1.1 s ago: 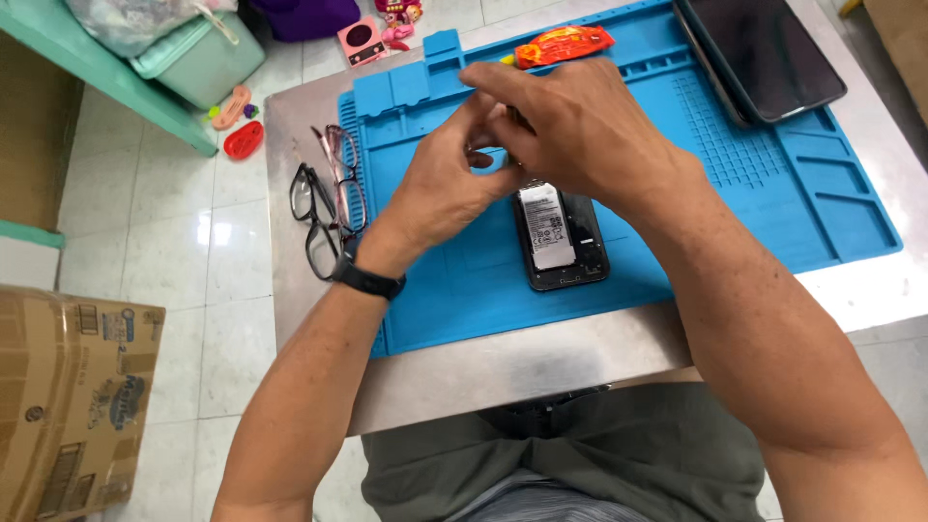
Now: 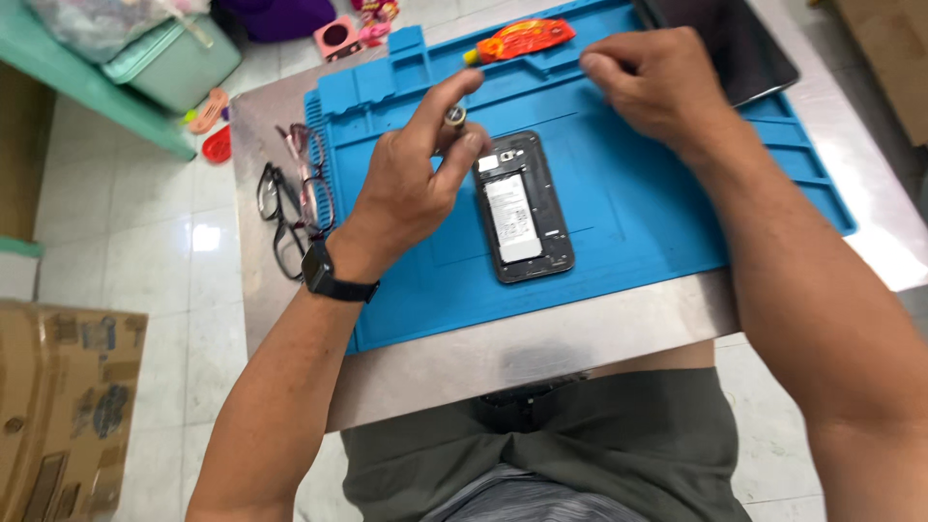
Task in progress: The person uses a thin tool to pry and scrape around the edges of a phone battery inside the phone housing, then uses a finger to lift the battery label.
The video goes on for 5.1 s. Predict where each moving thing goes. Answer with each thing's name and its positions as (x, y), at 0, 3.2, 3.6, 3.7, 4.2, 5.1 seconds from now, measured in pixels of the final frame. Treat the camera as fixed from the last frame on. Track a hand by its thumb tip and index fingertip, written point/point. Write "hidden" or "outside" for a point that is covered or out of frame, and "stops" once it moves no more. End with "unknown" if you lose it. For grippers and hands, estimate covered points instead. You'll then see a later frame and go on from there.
thin metal screwdriver: (454, 122) (483, 225) (479, 227) (496, 232) hidden hidden
left hand: (477, 137)/(478, 77) (506, 234)/(502, 185) (500, 226)/(500, 184) (503, 239)/(516, 193) (506, 227)/(512, 185) (511, 228)/(519, 231)

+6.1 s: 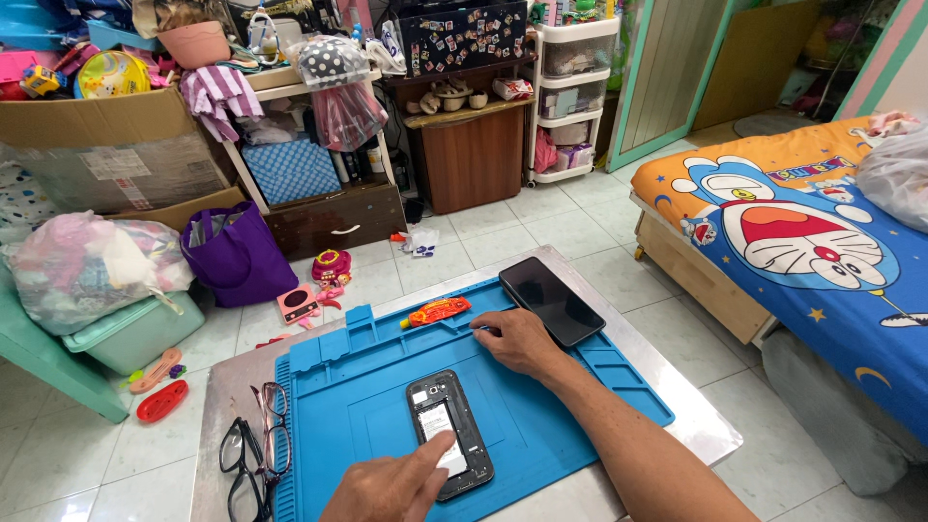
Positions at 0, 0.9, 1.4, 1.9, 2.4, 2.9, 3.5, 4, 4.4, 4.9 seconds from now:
left hand: (443, 479)/(447, 435) (441, 465)/(441, 427) (432, 474)/(450, 432) (437, 462)/(452, 407) (439, 440)/(443, 397) (421, 453)/(432, 419) (428, 458)/(477, 423) (416, 459)/(451, 415) (431, 463)/(458, 419) (435, 462)/(461, 420)
right hand: (476, 332)/(470, 324) (477, 332)/(470, 326) (476, 333)/(470, 326) (471, 342)/(466, 328) (499, 418)/(490, 388) (512, 393)/(506, 380) (514, 395)/(505, 389) stops

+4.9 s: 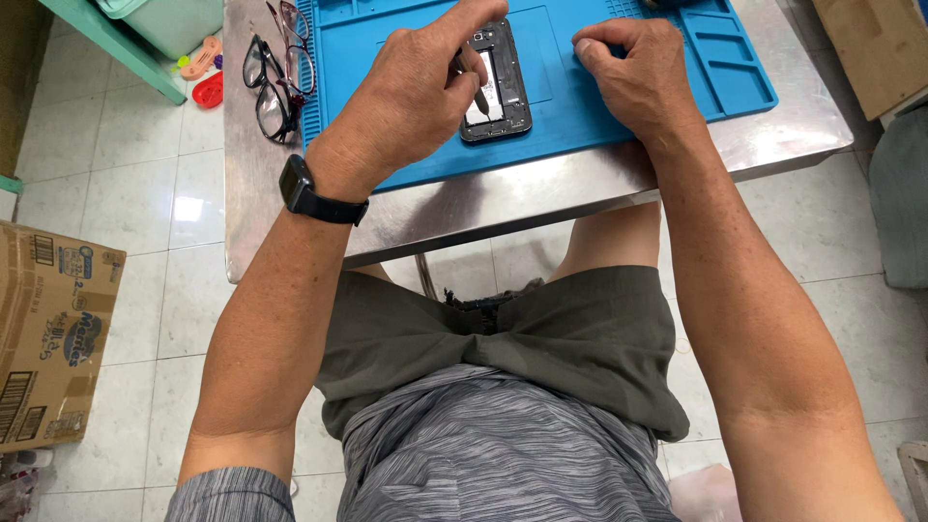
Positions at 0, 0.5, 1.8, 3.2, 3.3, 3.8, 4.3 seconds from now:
left hand: (468, 73)/(508, 14) (493, 62)/(493, 52) (498, 60)/(508, 52) (503, 69)/(508, 40) (507, 65)/(491, 51) (496, 56)/(492, 35) (478, 66)/(512, 38)

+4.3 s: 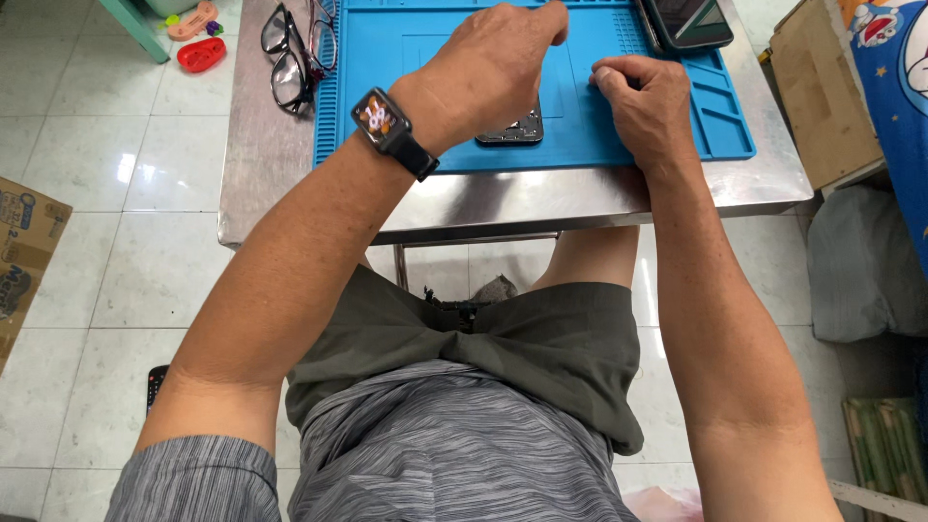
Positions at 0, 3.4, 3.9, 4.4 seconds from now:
left hand: (516, 65)/(552, 44) (522, 66)/(528, 59) unknown
right hand: (603, 72)/(589, 70) (606, 69)/(592, 73) (556, 107)/(559, 92) (551, 110)/(559, 94)

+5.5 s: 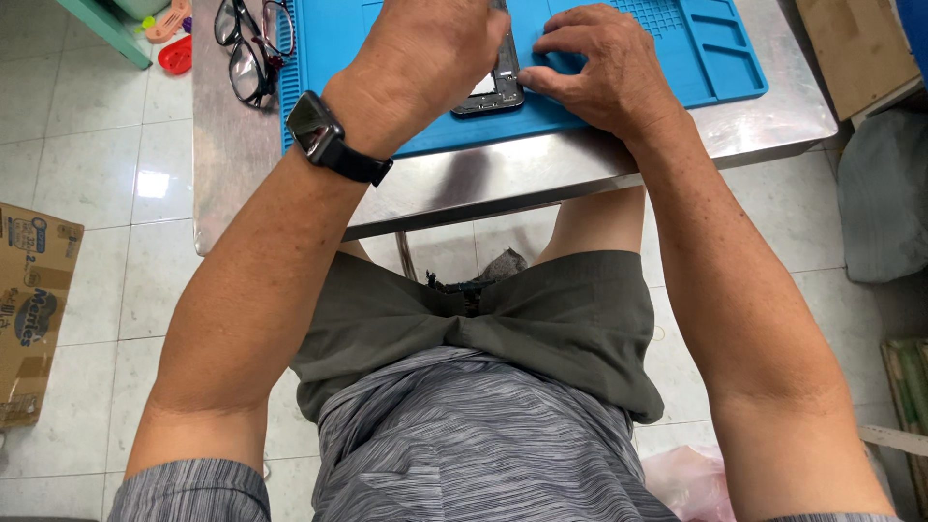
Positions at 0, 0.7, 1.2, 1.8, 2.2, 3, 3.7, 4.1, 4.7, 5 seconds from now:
thin metal screwdriver: hidden hidden (495, 67) (496, 58) (494, 51) (487, 42) hidden hidden hidden (499, 79)
left hand: (468, 13)/(469, 42) (492, 26)/(482, 33) (488, 22)/(490, 22) (487, 31)/(503, 36) (476, 7)/(475, 17) (482, 15)/(479, 22) (512, 16)/outside (517, 24)/outside (506, 14)/outside (513, 14)/outside
right hand: (523, 71)/(537, 51) (520, 74)/(537, 52) (520, 76)/(537, 51) (521, 75)/(537, 50) (523, 74)/(538, 51) (524, 74)/(540, 50) (528, 71)/(543, 46) (524, 70)/(535, 54) (555, 60)/(532, 55) (553, 56)/(535, 57)

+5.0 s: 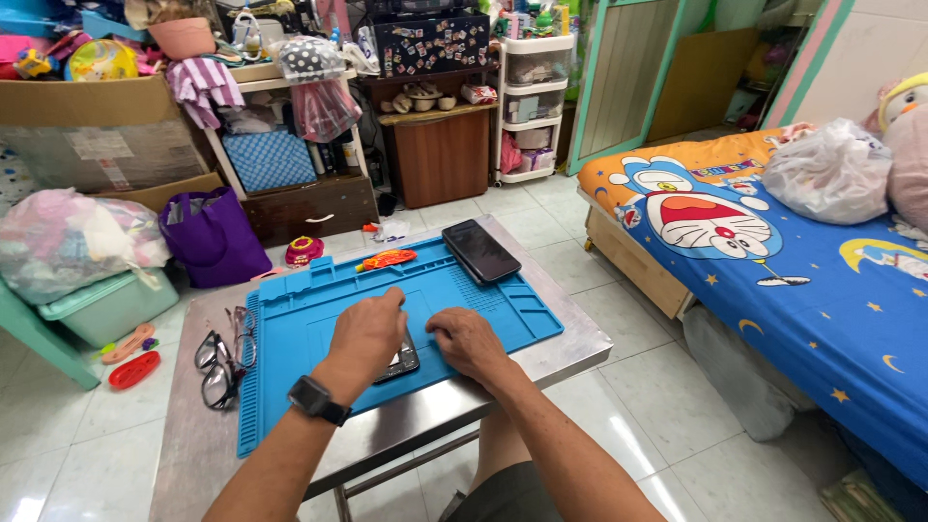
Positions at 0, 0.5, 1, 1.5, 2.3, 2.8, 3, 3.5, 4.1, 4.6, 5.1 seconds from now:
right hand: (436, 330)/(425, 332) (433, 327)/(425, 325) (430, 331)/(425, 329) (414, 347)/(410, 338) (413, 331)/(411, 329) (421, 339)/(416, 333) (420, 339)/(417, 333) (418, 344)/(417, 333) (420, 342)/(416, 335) (432, 331)/(423, 334) (438, 334)/(425, 336)

